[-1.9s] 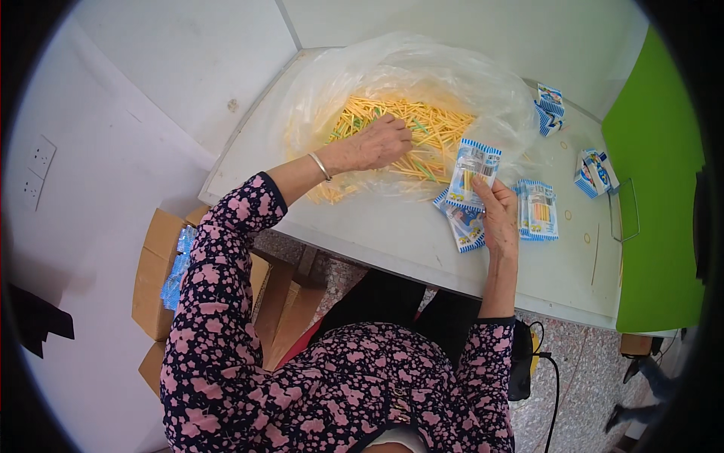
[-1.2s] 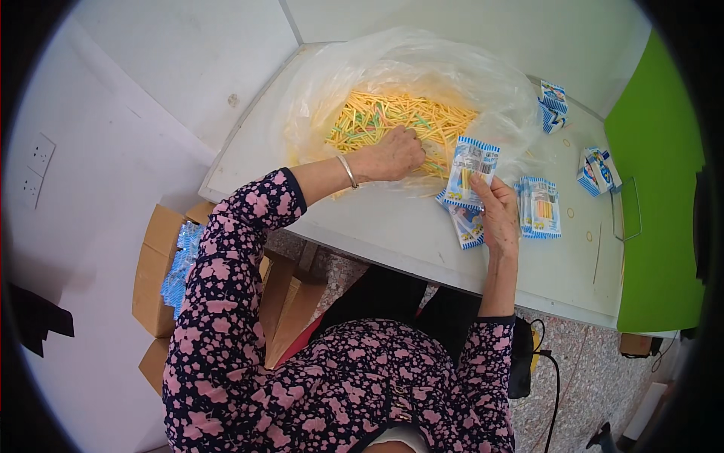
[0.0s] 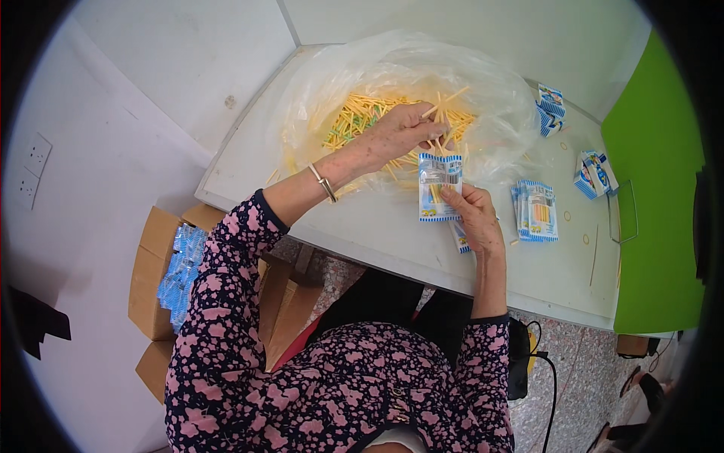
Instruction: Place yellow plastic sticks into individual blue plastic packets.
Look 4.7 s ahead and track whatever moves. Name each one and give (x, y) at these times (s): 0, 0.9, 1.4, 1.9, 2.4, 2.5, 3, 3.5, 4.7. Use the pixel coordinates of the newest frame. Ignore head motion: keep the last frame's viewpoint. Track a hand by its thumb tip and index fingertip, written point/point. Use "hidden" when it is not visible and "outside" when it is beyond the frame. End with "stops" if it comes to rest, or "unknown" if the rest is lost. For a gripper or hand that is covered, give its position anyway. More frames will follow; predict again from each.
blue striped plastic packet: (440, 187) (433, 170) (432, 166) (441, 172) (445, 181) (445, 182) (447, 187) (474, 173) (476, 167)
small bunch of yellow plastic sticks: (441, 116) (426, 131) (422, 128) (426, 128) (431, 130) (432, 138) hidden hidden hidden
left hand: (447, 126)/(451, 134) (424, 117)/(438, 125) (418, 95)/(436, 126) (416, 126)/(423, 124) (414, 123)/(421, 124) (412, 129)/(419, 127) (457, 172)/(462, 142) (474, 164)/(477, 161) (476, 171)/(475, 145)
right hand: (442, 192)/(434, 189) (437, 174)/(427, 172) (436, 170)/(426, 168) (446, 175)/(438, 173) (451, 186)/(442, 184) (451, 187)/(441, 185) (450, 187)/(439, 183) (484, 180)/(472, 171) (479, 183)/(468, 175)

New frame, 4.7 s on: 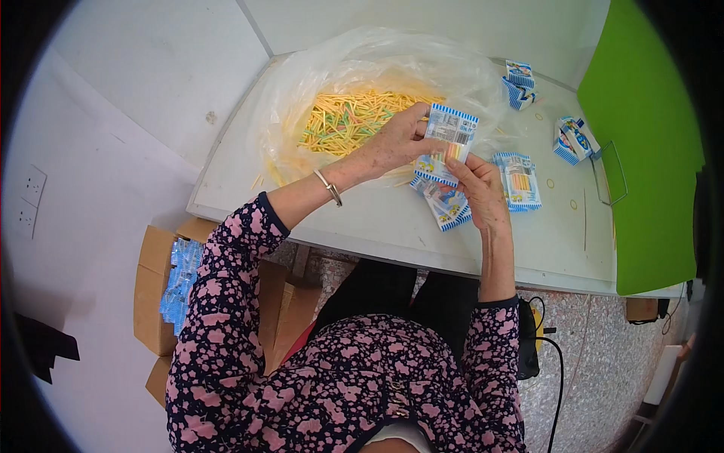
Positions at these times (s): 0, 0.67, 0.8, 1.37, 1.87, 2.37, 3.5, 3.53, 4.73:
blue striped plastic packet: (446, 145) (436, 156) (436, 156) (493, 152) (460, 166) (444, 176) (509, 183) stops
blue striped plastic packet: hidden hidden hidden (447, 196) (447, 196) (447, 196) (447, 196) (447, 196) (401, 179)
left hand: (446, 148)/(443, 124) (449, 149)/(451, 135) (452, 150)/(449, 136) (396, 122)/(396, 119) (391, 148)/(390, 142) (430, 97)/(435, 99) (415, 152)/(417, 150) (416, 152)/(418, 149) (408, 169)/(411, 156)
right hand: (450, 160)/(440, 154) (444, 171)/(438, 171) (444, 171)/(437, 170) (491, 164)/(483, 163) (465, 177)/(457, 174) (450, 184)/(440, 185) (473, 182)/(483, 167) (462, 184)/(470, 168) (428, 186)/(428, 188)

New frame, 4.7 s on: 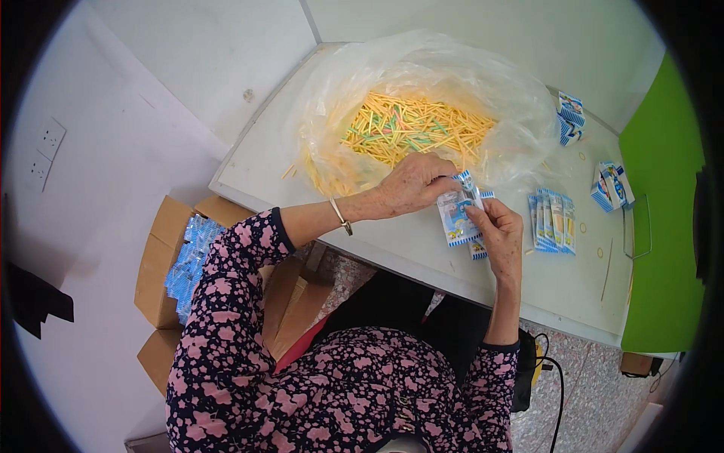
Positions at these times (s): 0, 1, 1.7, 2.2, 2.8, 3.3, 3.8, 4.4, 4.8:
blue striped plastic packet: (460, 211) (387, 219) (364, 207) (411, 133) (378, 89) (378, 32) (404, 18) stops
large clear plastic bag of yellow sticks: (423, 119) (423, 119) (421, 121) (435, 110) (432, 111) stops
loose yellow and pink plastic sticks: hidden hidden hidden (313, 155) (313, 155) (330, 151) (376, 150) (373, 171) (381, 173)
left hand: (452, 189)/(458, 176) (353, 225)/(355, 197) (333, 125)/(330, 125) (401, 30)/(400, 30) (406, 53)/(414, 40) (348, 115)/(334, 100) (360, 130)/(359, 118) (361, 151)/(357, 140) (312, 179)/(313, 175)
right hand: (469, 210)/(468, 212) (420, 220)/(421, 214) (388, 210)/(393, 206) (436, 143)/(442, 142) (397, 84)/(402, 88) (415, 38)/(419, 43) (428, 22)/(433, 23) stops

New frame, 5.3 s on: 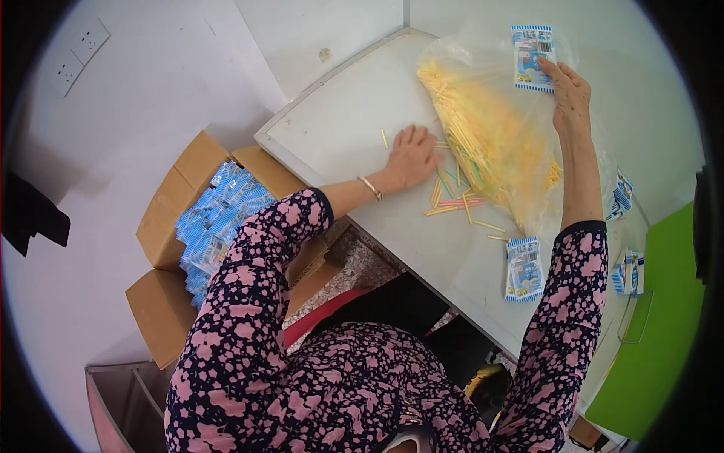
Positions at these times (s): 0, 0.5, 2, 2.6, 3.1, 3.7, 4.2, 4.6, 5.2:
blue striped plastic packet: (534, 58) (535, 38) (470, 27) (352, 199) (444, 215) (450, 218) (492, 216) (521, 181) (520, 179)
large clear plastic bag of yellow sticks: (496, 133) (495, 132) (508, 148) (501, 152) stops
loose yellow and pink plastic sticks: (451, 188) (450, 193) (497, 226) (516, 239) (516, 239) (516, 239) hidden hidden hidden
bunch of yellow and green plastic sticks: hidden hidden hidden hidden hidden (453, 93) (466, 98) (500, 142) (494, 148)
left hand: (441, 155)/(432, 139) (452, 133)/(442, 115) (467, 217)/(482, 205) (480, 177)/(478, 174) (440, 114)/(445, 103) (458, 116)/(463, 110) (477, 109)/(471, 115) (512, 154)/(512, 159) (507, 164)/(514, 173)
right hand: (538, 59)/(539, 61) (538, 39)/(539, 43) (478, 18)/(478, 23) (355, 197)/(360, 192) (450, 225)/(445, 222) (458, 225)/(454, 221) (494, 219)/(491, 210) (528, 183)/(523, 166) (530, 187)/(525, 174)

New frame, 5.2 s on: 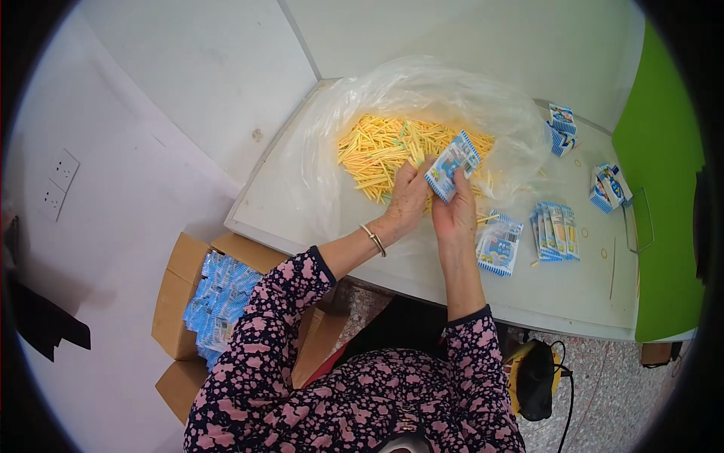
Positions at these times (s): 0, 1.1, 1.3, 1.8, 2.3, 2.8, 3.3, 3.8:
blue striped plastic packet: (452, 165) (434, 207) (434, 209) (432, 206) (435, 203) (444, 204) (557, 206) (544, 227)
bunch of yellow and green plastic sticks: (414, 152) (412, 140) (416, 147) (421, 165) (435, 209) (443, 209) (556, 213) hidden
left hand: (431, 159)/(442, 164) (418, 123)/(440, 147) (426, 134)/(446, 158) (428, 171)/(437, 156) (428, 189)/(431, 164) (448, 195)/(452, 170) (474, 199)/(480, 170) (457, 216)/(464, 195)
right hand: (463, 168)/(456, 160) (444, 201)/(434, 200) (444, 203)/(434, 201) (441, 203)/(430, 199) (450, 192)/(433, 189) (442, 211)/(437, 204) (556, 212)/(550, 205) (534, 234)/(550, 234)

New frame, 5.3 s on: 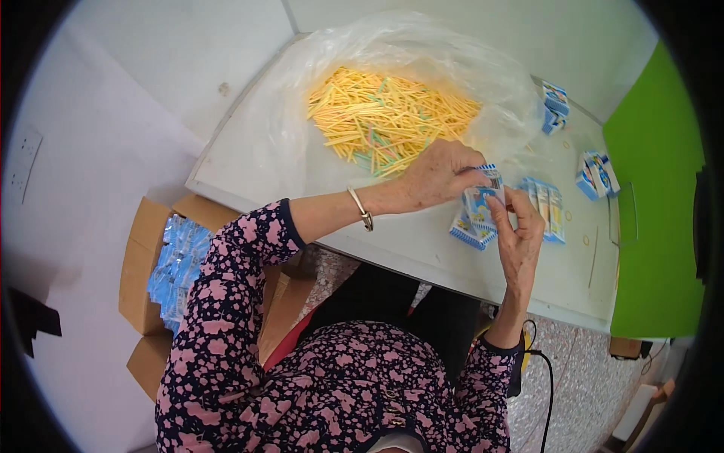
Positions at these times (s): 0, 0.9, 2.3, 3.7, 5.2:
blue striped plastic packet: (484, 198) (398, 205) (431, 166) (444, 131) (422, 178)
bunch of yellow plastic sticks: hidden hidden (380, 104) (392, 106) (409, 124)
left hand: (482, 186)/(481, 176) (332, 121)/(332, 115) (388, 92)/(393, 99) (400, 95)/(406, 98) (423, 123)/(435, 135)
right hand: (497, 199)/(500, 196) (412, 199)/(422, 210) (431, 167)/(421, 169) (449, 136)/(443, 130) (430, 175)/(418, 173)

